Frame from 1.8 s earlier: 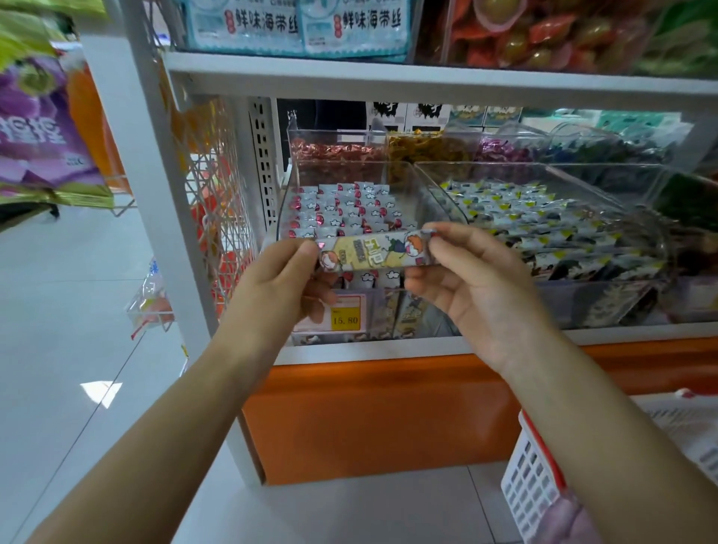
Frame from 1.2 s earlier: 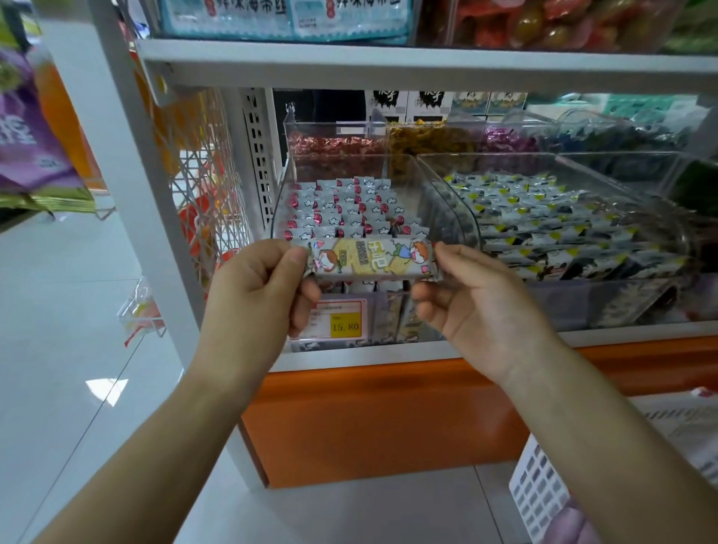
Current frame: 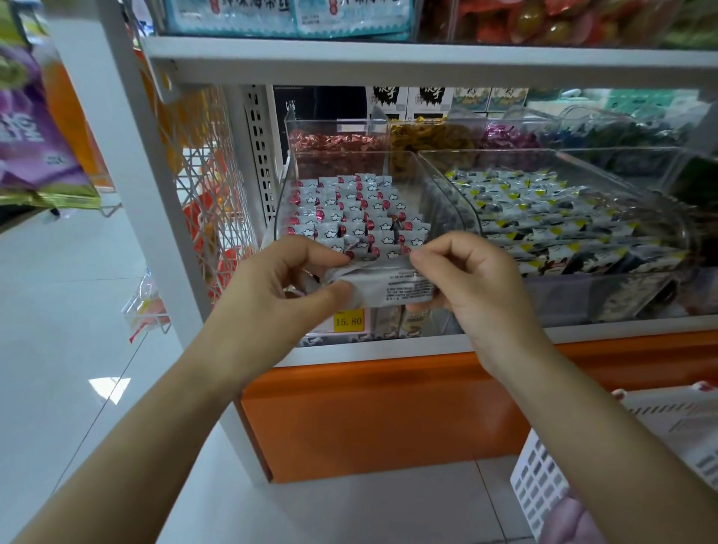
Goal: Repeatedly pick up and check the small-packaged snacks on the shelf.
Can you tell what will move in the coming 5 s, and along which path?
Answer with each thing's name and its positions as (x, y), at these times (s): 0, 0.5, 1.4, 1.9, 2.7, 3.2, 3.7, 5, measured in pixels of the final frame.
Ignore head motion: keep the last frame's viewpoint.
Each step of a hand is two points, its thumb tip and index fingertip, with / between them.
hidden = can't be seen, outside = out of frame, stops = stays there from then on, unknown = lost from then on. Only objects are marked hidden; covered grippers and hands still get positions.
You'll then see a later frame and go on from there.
small yellow and white cartoon snack packet: (378, 284) (366, 296) (359, 252) (342, 247) hidden hidden hidden hidden
small yellow and white cartoon snack packet: hidden hidden hidden hidden hidden (355, 234) (343, 243) (354, 271)
left hand: (357, 284)/(355, 264) (334, 268)/(324, 292) (310, 234)/(324, 248) (298, 273)/(302, 254) (298, 263)/(308, 233) (310, 246)/(315, 237) (276, 233)/(291, 260) (311, 255)/(323, 242)
right hand: (408, 253)/(407, 270) (397, 261)/(391, 272) (387, 250)/(389, 216) (339, 225)/(349, 197) (312, 244)/(317, 246) (415, 204)/(407, 209) (399, 262)/(392, 238) (390, 250)/(381, 242)

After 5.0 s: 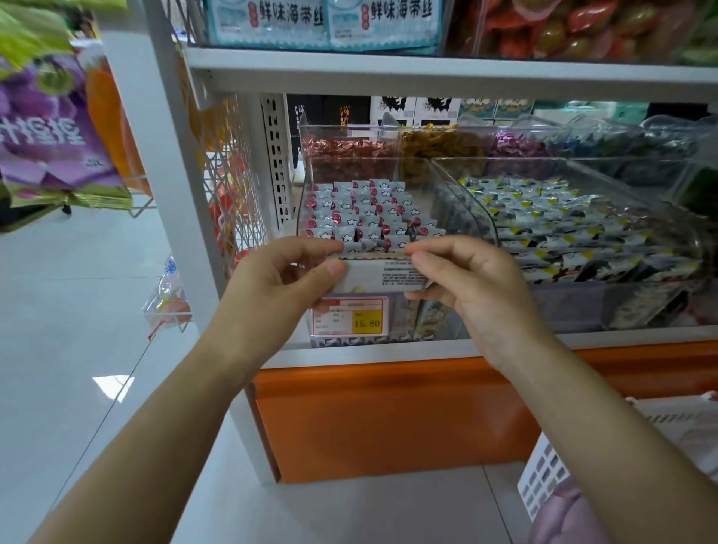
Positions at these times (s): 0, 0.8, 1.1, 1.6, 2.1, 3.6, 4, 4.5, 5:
small yellow and white cartoon snack packet: (376, 274) (375, 301) (367, 303) (367, 287) (355, 258) hidden hidden hidden hidden
small yellow and white cartoon snack packet: hidden hidden hidden hidden hidden hidden (383, 209) (369, 235) (371, 248)
left hand: (337, 258)/(347, 245) (345, 279)/(343, 301) (331, 279)/(338, 290) (338, 263)/(349, 254) (312, 236)/(320, 243) (312, 249)/(324, 235) (316, 232)/(313, 201) (304, 222)/(330, 253) (314, 244)/(321, 242)
right hand: (411, 255)/(402, 247) (404, 260)/(399, 272) (400, 263)/(392, 277) (400, 273)/(392, 287) (389, 265)/(376, 248) (335, 242)/(339, 238) (426, 179)/(422, 190) (426, 241)/(413, 234) (427, 230)/(413, 238)

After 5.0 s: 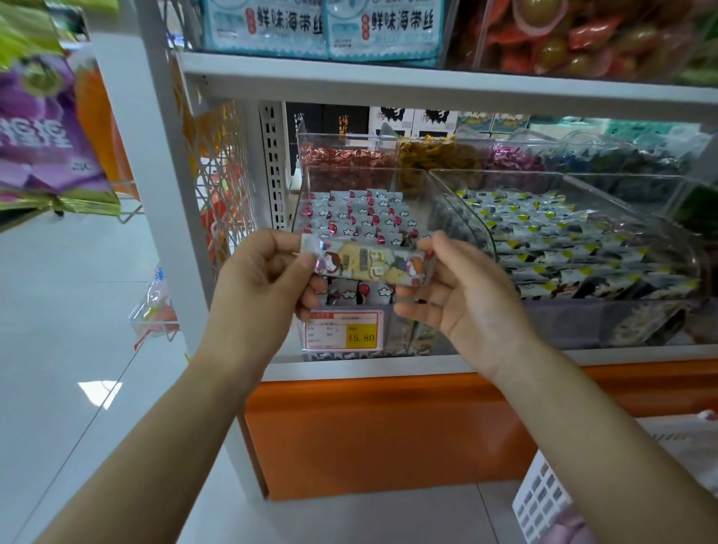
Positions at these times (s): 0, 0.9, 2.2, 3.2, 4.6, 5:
small yellow and white cartoon snack packet: (367, 261) (380, 293) (366, 300) (359, 233) hidden hidden
left hand: (308, 256)/(315, 254) (354, 281)/(350, 276) (332, 280)/(342, 275) (334, 272)/(330, 238) (314, 238)/(332, 267) (299, 231)/(316, 282)
right hand: (425, 244)/(410, 251) (407, 259)/(409, 279) (404, 282)/(392, 295) (339, 237)/(350, 221) (422, 254)/(414, 252) (413, 272)/(407, 254)

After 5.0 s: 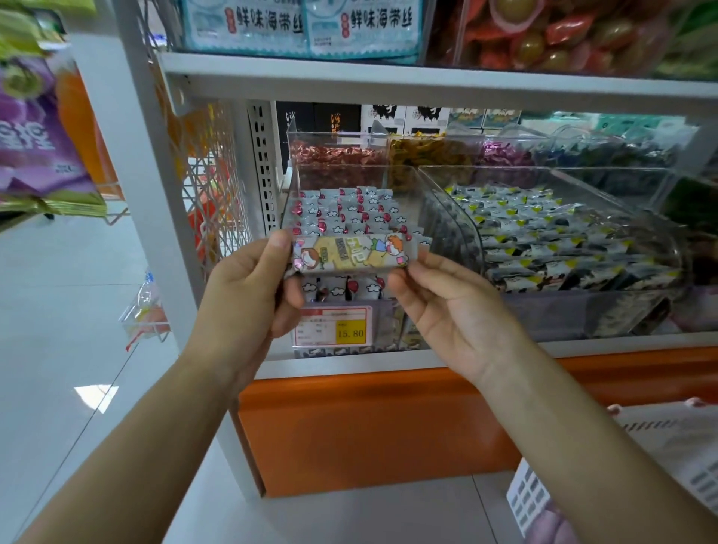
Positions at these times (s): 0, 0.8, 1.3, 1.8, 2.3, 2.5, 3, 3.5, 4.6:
small yellow and white cartoon snack packet: (352, 251) (364, 275) (368, 295) (363, 294) (360, 298) (353, 296) (388, 218) (330, 244) hidden
left hand: (284, 229)/(302, 279) (315, 277)/(337, 244) (341, 282)/(341, 284) (333, 287)/(341, 281) (324, 276)/(341, 263) (315, 269)/(334, 267) (327, 253)/(319, 218) (335, 270)/(322, 236) (334, 229)/(321, 199)
right hand: (400, 267)/(393, 250) (407, 264)/(391, 249) (394, 260)/(395, 279) (392, 262)/(390, 280) (400, 289)/(388, 295) (393, 284)/(378, 293) (404, 207)/(423, 195) (319, 238)/(318, 227) (444, 216)/(438, 222)

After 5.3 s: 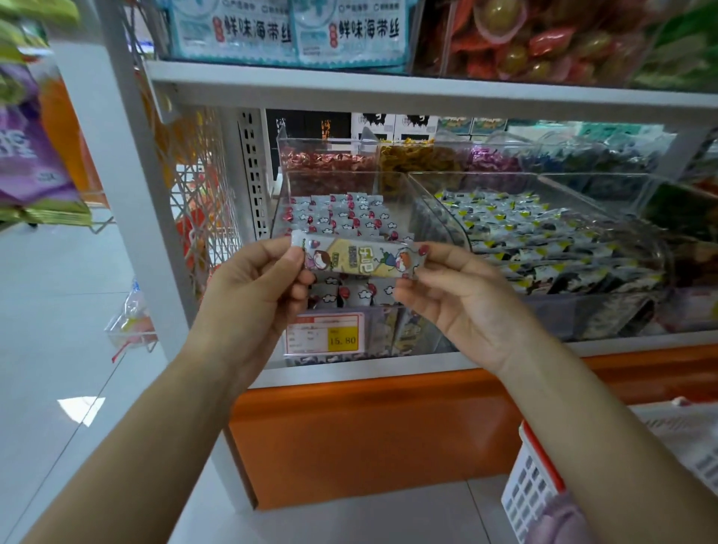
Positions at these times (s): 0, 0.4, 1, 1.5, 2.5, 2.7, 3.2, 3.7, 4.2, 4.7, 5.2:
small yellow and white cartoon snack packet: (359, 256) (362, 272) (377, 294) (362, 307) (358, 290) (355, 272) (349, 202) (322, 233) hidden hidden hidden
small yellow and white cartoon snack packet: hidden hidden hidden hidden hidden hidden hidden hidden hidden (361, 225) (366, 262)
left hand: (299, 253)/(313, 251) (326, 258)/(320, 254) (353, 283)/(344, 286) (336, 287)/(324, 313) (321, 266)/(335, 266) (311, 241)/(327, 258) (324, 264)/(301, 215) (329, 268)/(295, 213) (330, 270)/(297, 211) (308, 240)/(288, 201) (316, 249)/(328, 266)
right hand: (414, 266)/(405, 246) (403, 266)/(393, 247) (399, 255)/(395, 271) (389, 265)/(385, 280) (405, 262)/(381, 276) (383, 275)/(375, 243) (345, 184)/(354, 180) (322, 227)/(320, 239) (312, 218)/(314, 221) (405, 205)/(402, 212) (413, 265)/(405, 244)

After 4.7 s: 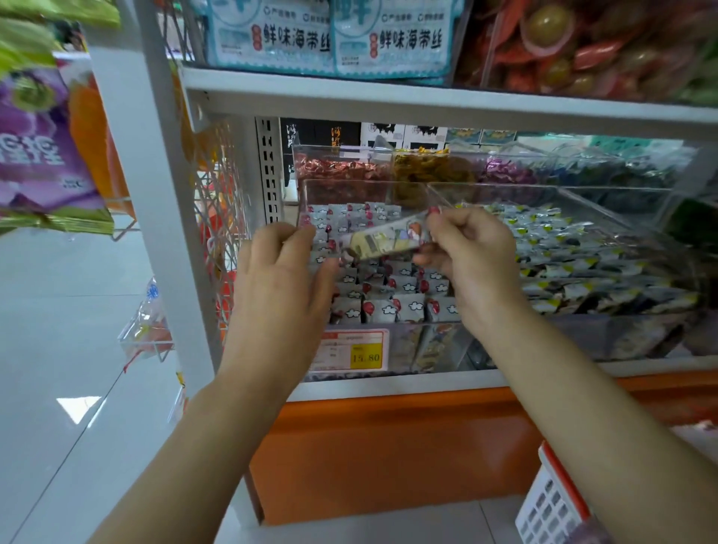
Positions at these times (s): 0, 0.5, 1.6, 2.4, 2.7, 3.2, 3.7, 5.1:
small yellow and white cartoon snack packet: (387, 238) (394, 277) (396, 300) (393, 317) (399, 309) (391, 305) (390, 265) hidden
left hand: (335, 253)/(314, 213) (344, 264)/(356, 282) (368, 286)/(376, 270) (347, 291)/(364, 312) (375, 296)/(379, 291) (346, 278)/(365, 279) (341, 240)/(344, 243) (356, 285)/(329, 238)
right hand: (433, 218)/(431, 226) (442, 282)/(433, 259) (429, 281)/(415, 272) (422, 283)/(417, 301) (427, 282)/(423, 299) (434, 288)/(413, 303) (422, 260)/(415, 252) (330, 208)/(329, 212)

